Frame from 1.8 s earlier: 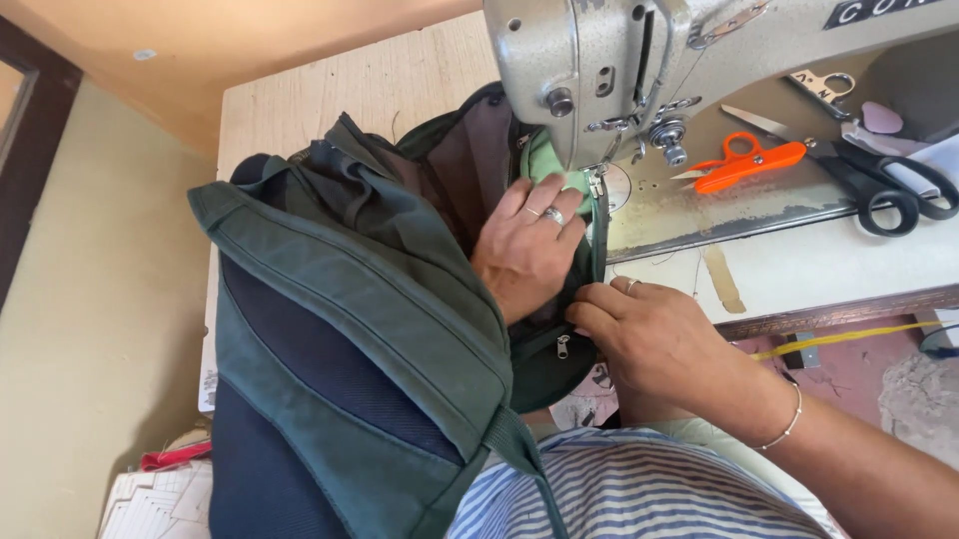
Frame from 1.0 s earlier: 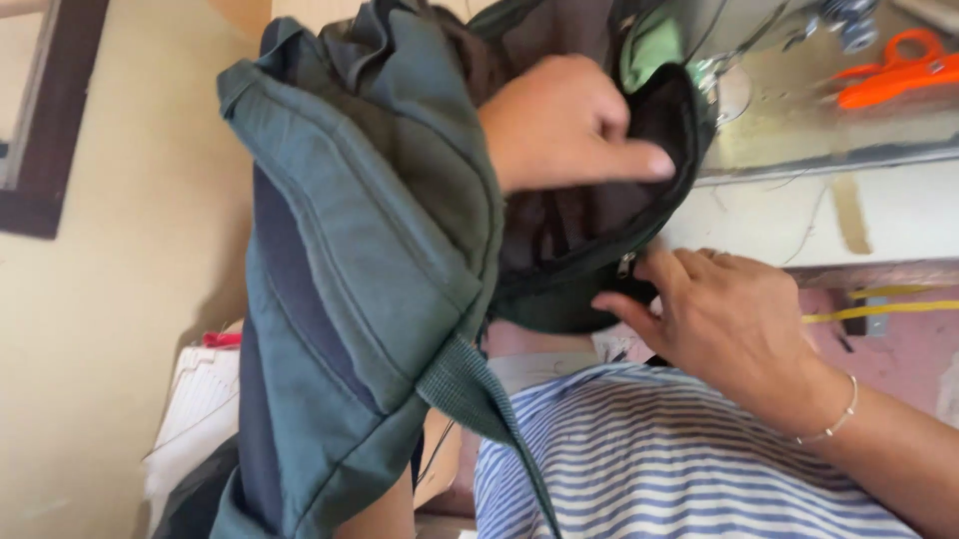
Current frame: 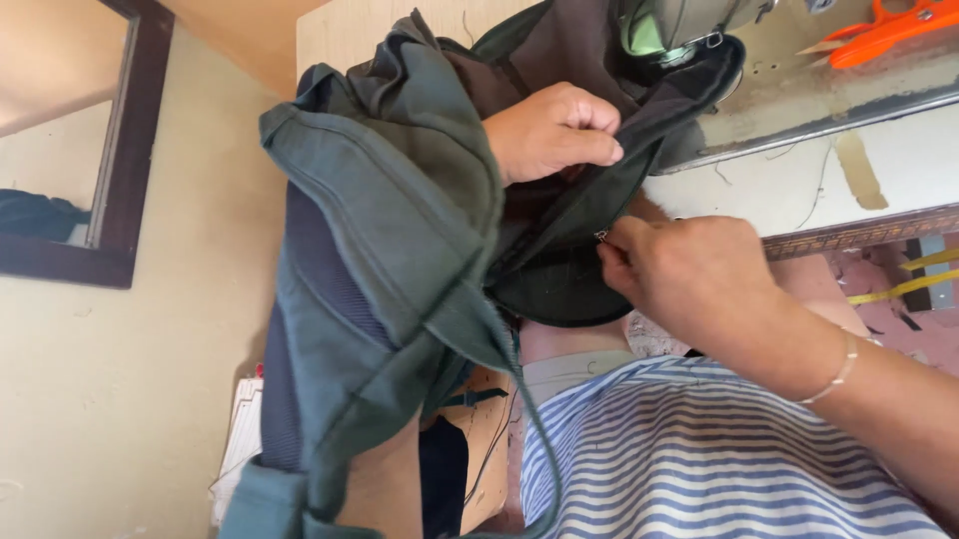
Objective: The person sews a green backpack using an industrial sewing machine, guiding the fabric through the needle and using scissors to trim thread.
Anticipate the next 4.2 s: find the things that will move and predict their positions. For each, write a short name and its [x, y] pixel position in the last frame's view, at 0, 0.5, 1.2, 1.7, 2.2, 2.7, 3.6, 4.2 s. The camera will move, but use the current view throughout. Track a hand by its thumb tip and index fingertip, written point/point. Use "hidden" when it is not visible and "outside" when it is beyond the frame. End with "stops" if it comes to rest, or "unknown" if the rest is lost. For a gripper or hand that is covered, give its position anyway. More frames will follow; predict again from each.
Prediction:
left hand: [619, 153]/[574, 154] [640, 211]/[580, 196] [625, 167]/[570, 168] [608, 157]/[552, 147] [634, 148]/[571, 141] [627, 139]/[587, 151] [620, 235]/[586, 208] [608, 216]/[572, 213]
right hand: [608, 243]/[638, 253] [626, 235]/[650, 242] [632, 200]/[660, 205] [626, 231]/[647, 237] [669, 186]/[705, 205] [607, 239]/[632, 244] [616, 253]/[621, 250] [622, 226]/[635, 223]

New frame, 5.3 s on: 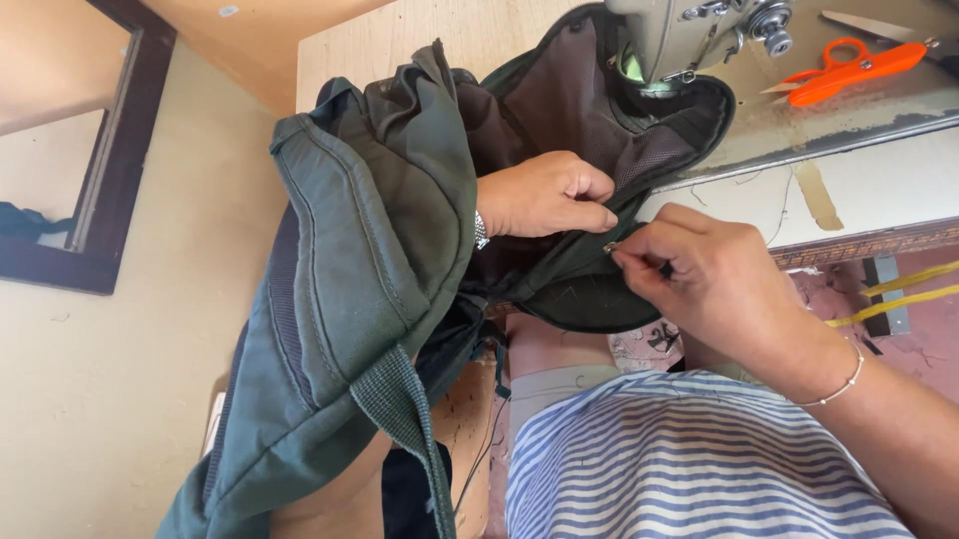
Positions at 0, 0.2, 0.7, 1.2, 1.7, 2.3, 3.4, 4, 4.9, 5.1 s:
dark green backpack: [432, 247] [432, 248] [428, 243] [412, 261] [443, 264] [442, 246] [449, 189] [463, 171] stops
left hand: [618, 222]/[571, 206] [622, 225]/[573, 210] [610, 223]/[562, 205] [582, 190]/[574, 182] [601, 210]/[589, 185] [595, 226]/[596, 217] [675, 188]/[705, 179] [647, 174]/[662, 140] [658, 164]/[682, 135] [674, 156]/[687, 139]
right hand: [628, 254]/[631, 260] [615, 260]/[613, 265] [612, 254]/[622, 255] [594, 272]/[592, 264] [618, 306]/[594, 272] [598, 373]/[568, 290] [664, 250]/[635, 231] [698, 224]/[665, 223] [688, 220]/[703, 154] [652, 208]/[653, 168]

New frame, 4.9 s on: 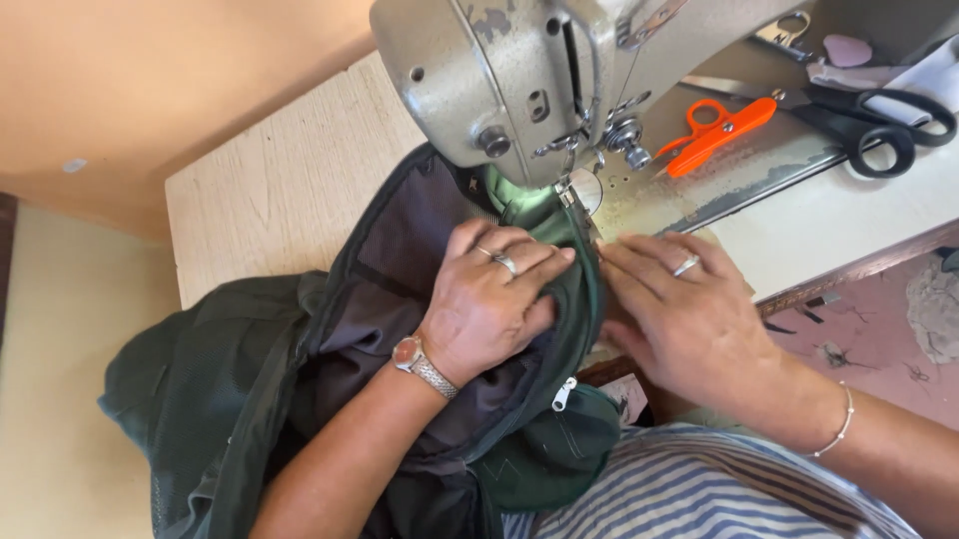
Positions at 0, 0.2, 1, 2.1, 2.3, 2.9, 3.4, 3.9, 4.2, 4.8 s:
dark green backpack: [345, 352] [346, 352] [326, 356] [328, 361] [333, 359] [331, 351] [336, 354] [336, 351] [340, 347] [350, 350]
left hand: [555, 288]/[571, 254] [568, 281]/[577, 257] [573, 325]/[566, 267] [580, 294]/[535, 240] [585, 303]/[535, 237] [587, 311]/[540, 218] [590, 306]/[534, 244] [593, 311]/[540, 262] [590, 311]/[545, 257] [592, 310]/[555, 262]
right hand: [605, 325]/[599, 261] [564, 321]/[554, 281] [591, 343]/[584, 287] [594, 255]/[588, 271] [600, 256]/[590, 270] [591, 260]/[585, 269] [594, 260]/[588, 268] [601, 267]/[573, 270] [598, 239]/[581, 254] [586, 240]/[577, 243]

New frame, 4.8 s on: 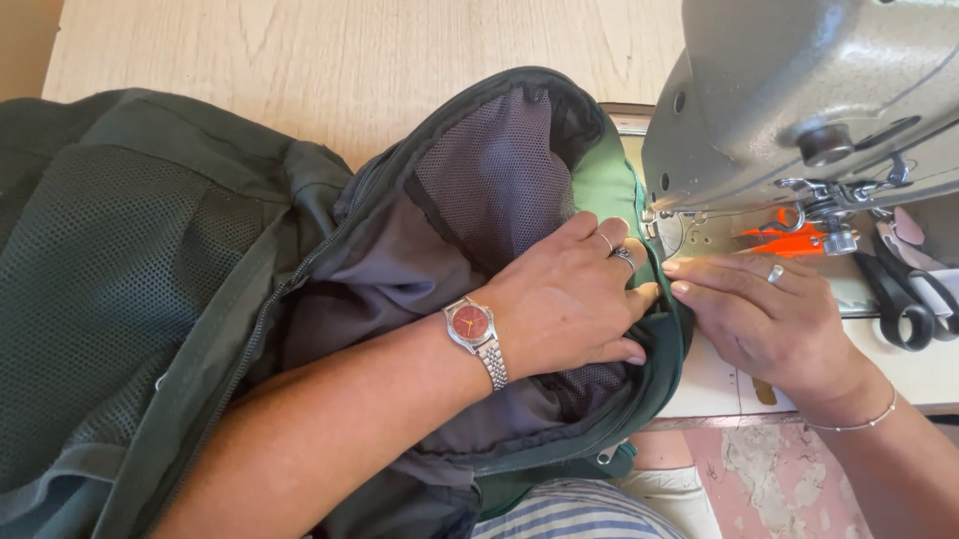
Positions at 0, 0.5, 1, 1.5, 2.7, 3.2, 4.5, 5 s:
dark green backpack: [322, 284] [324, 285] [319, 283] [324, 279] [330, 288] [327, 289] [324, 287] [345, 279]
left hand: [644, 365]/[622, 295] [639, 361]/[619, 310] [631, 361]/[643, 266] [642, 347]/[608, 273] [650, 323]/[618, 239] [645, 326]/[632, 323] [607, 329]/[615, 334] [625, 365]/[655, 336]
right hand: [693, 294]/[680, 291] [680, 305]/[672, 296] [675, 310]/[661, 295] [680, 308]/[665, 297] [691, 279]/[666, 274] [690, 307]/[678, 298] [676, 323]/[670, 309] [763, 281]/[761, 273]

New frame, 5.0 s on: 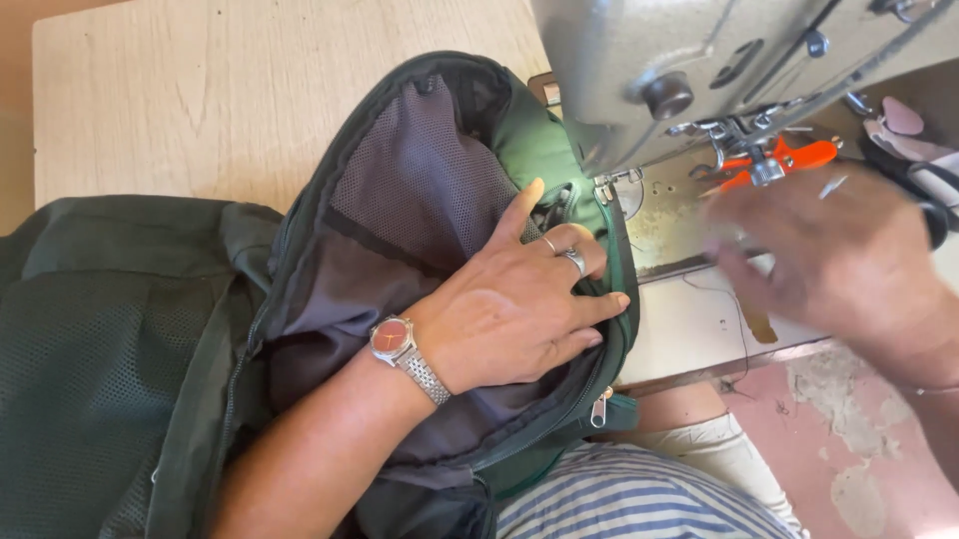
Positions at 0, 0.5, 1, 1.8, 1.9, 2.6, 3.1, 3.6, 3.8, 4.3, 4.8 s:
dark green backpack: [300, 322] [308, 316] [306, 312] [306, 313] [305, 313] [300, 317] [304, 341] [300, 351] [285, 340] [275, 349] [280, 350]
orange thread snips: [776, 163] [743, 174] [737, 231] [687, 265] [687, 264] [698, 264] [640, 430] [549, 476] [575, 460] [657, 260] [654, 254]
left hand: [590, 342]/[617, 306] [590, 347]/[622, 313] [579, 330]/[629, 326] [580, 339]/[626, 329] [580, 340]/[625, 331] [582, 341]/[624, 330] [636, 320]/[667, 311] [577, 259]/[593, 236] [580, 257]/[590, 253] [597, 255]/[603, 255] [594, 257]/[601, 250]
right hand: [719, 225]/[715, 218] [792, 164]/[779, 192] [764, 241]/[744, 202] [685, 272]/[676, 234] [675, 272]/[674, 235] [690, 280]/[687, 231] [644, 385]/[604, 362] [540, 446]/[535, 395] [596, 426]/[560, 374] [653, 272]/[677, 239] [649, 268]/[669, 233]

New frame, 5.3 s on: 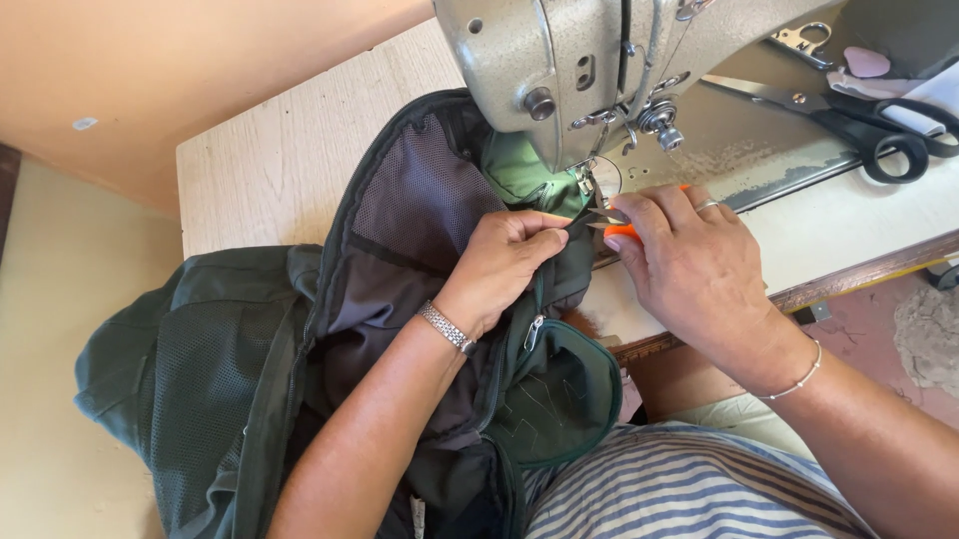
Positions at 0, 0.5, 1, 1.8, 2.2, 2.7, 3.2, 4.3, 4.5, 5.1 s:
dark green backpack: [337, 329] [338, 329] [336, 335] [339, 335] [339, 336] [340, 345] [338, 346] [343, 348] [334, 351] [345, 349]
orange thread snips: [628, 223] [631, 222] [650, 218] [638, 225] [635, 229] [627, 230] [671, 202] [748, 143] stops
left hand: [565, 234]/[577, 228] [564, 232]/[576, 224] [568, 232]/[578, 225] [605, 320]/[603, 266] [609, 324]/[603, 268] [604, 325]/[601, 270] [607, 324]/[600, 273] [540, 271]/[571, 252] [539, 264]/[566, 252] [590, 282]/[575, 264]
right hand: [610, 230]/[623, 201] [614, 233]/[625, 200] [636, 223]/[643, 190] [633, 221]/[632, 206] [632, 224]/[623, 211] [631, 219]/[618, 213] [652, 219]/[659, 179] [575, 218]/[575, 218] [625, 402]/[626, 376] [577, 472]/[572, 406]

